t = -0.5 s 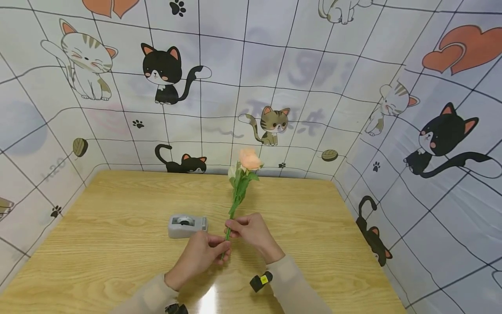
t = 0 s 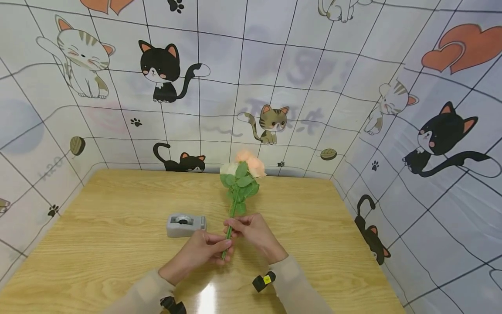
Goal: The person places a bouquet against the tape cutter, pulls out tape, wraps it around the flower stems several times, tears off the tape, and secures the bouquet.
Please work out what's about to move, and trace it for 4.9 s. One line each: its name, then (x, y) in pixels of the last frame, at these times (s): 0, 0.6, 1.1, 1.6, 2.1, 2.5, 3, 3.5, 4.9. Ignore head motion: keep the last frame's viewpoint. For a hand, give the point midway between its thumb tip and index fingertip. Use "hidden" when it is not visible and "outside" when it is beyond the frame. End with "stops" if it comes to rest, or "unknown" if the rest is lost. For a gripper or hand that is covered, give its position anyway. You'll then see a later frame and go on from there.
bouquet of peach and white roses: (239, 192) (236, 189) (235, 186) (238, 183) (236, 185) (235, 185) (238, 185) (245, 186) (276, 194)
left hand: (236, 244) (234, 244) (234, 242) (236, 241) (235, 245) (235, 245) (238, 242) (238, 241) (198, 217)
right hand: (229, 223) (226, 226) (226, 224) (228, 223) (228, 225) (227, 223) (230, 225) (239, 225) (274, 229)

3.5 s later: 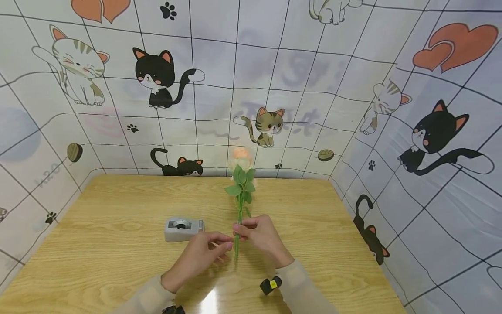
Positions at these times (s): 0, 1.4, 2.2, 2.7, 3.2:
bouquet of peach and white roses: (242, 189) (274, 196) (289, 198) (295, 200) (295, 202)
left hand: (236, 244) (196, 221) (182, 218) (178, 218) (178, 218)
right hand: (237, 228) (273, 231) (289, 231) (299, 234) (302, 234)

